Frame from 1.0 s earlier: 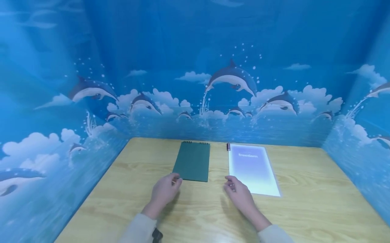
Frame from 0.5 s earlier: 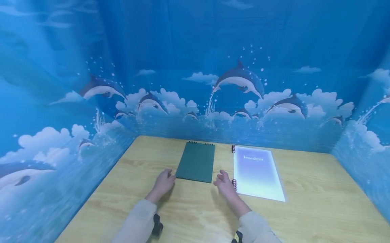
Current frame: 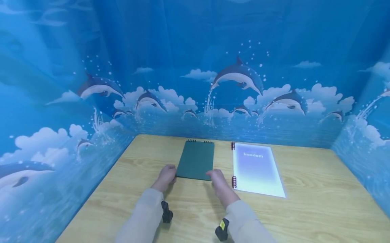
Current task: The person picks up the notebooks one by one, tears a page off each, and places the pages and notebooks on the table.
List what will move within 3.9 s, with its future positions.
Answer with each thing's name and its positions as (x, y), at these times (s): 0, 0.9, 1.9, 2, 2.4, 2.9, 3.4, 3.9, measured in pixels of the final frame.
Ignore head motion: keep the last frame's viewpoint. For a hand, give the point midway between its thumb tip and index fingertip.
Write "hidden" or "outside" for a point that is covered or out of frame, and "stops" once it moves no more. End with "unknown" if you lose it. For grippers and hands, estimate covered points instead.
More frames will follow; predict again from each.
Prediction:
green spiral notebook: (196, 159) (197, 162) (192, 170) (192, 174) (193, 182) (193, 192) (192, 197) (192, 198)
left hand: (174, 169) (177, 173) (171, 185) (171, 188) (170, 197) (169, 205) (168, 212) (167, 214)
right hand: (210, 172) (211, 172) (207, 183) (207, 187) (209, 199) (208, 211) (209, 217) (208, 214)

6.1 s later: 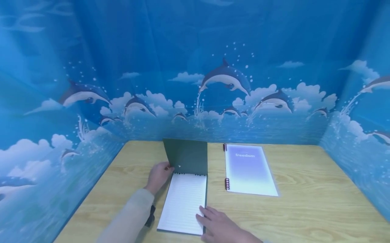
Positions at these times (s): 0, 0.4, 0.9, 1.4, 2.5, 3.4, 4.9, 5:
green spiral notebook: (185, 192) (185, 191) (188, 189) (188, 192) (188, 193) (189, 192) (189, 199) (189, 199)
white lined notebook page: (184, 202) (184, 202) (184, 202) (184, 202) (185, 204) (187, 197) (176, 186) (176, 187)
left hand: (173, 169) (173, 166) (176, 164) (176, 165) (180, 173) (191, 198) (166, 180) (164, 182)
right hand: (197, 228) (197, 229) (198, 229) (199, 230) (197, 225) (197, 201) (203, 177) (204, 178)

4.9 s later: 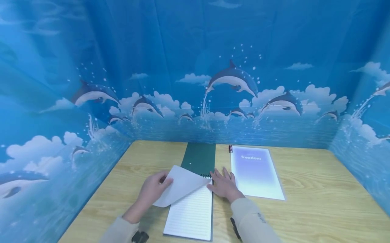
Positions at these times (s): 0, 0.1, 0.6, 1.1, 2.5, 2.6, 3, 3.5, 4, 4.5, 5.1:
white lined notebook page: (181, 186) (181, 187) (178, 190) (179, 192) (178, 194) (178, 195) (176, 191) (174, 190) (166, 188) (160, 185) (160, 186)
left hand: (172, 179) (169, 181) (163, 188) (163, 190) (162, 194) (161, 194) (160, 194) (158, 193) (149, 194) (143, 190) (139, 195)

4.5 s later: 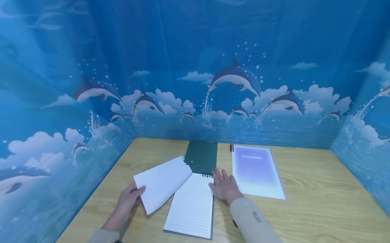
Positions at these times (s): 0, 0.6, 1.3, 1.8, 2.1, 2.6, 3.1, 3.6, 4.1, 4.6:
white lined notebook page: (161, 183) (161, 184) (161, 185) (161, 186) (161, 186) (161, 186) (161, 187) (156, 185) (156, 185) (152, 184)
left hand: (144, 188) (141, 193) (141, 194) (140, 195) (139, 195) (139, 196) (139, 197) (139, 195) (136, 194) (132, 192)

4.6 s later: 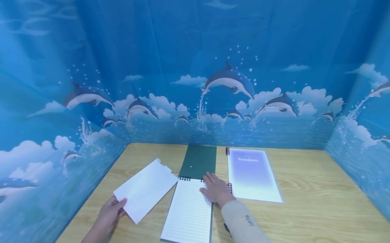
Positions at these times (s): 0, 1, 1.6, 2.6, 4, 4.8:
green spiral notebook: (192, 200) (192, 200) (191, 201) (191, 201) (183, 203) (178, 201)
white lined notebook page: (146, 190) (145, 167) (146, 168) (142, 169) stops
left hand: (126, 199) (124, 176) (141, 185) (178, 167) (170, 174) (173, 184)
right hand: (202, 182) (202, 180) (202, 183) (205, 208) (206, 210) (193, 218)

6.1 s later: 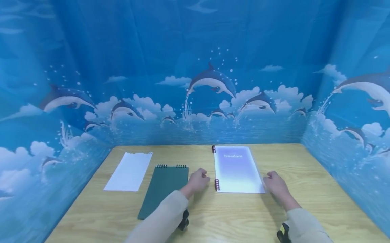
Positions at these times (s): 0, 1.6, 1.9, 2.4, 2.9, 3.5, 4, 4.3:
purple and white 'freedom' notebook: (237, 169) (247, 175) (255, 195) (253, 202) stops
left hand: (207, 175) (227, 184) (233, 206) (233, 221) (230, 220) (229, 218) (231, 207) (232, 210)
right hand: (267, 176) (267, 178) (277, 179) (273, 186) (270, 181) (269, 170) unknown

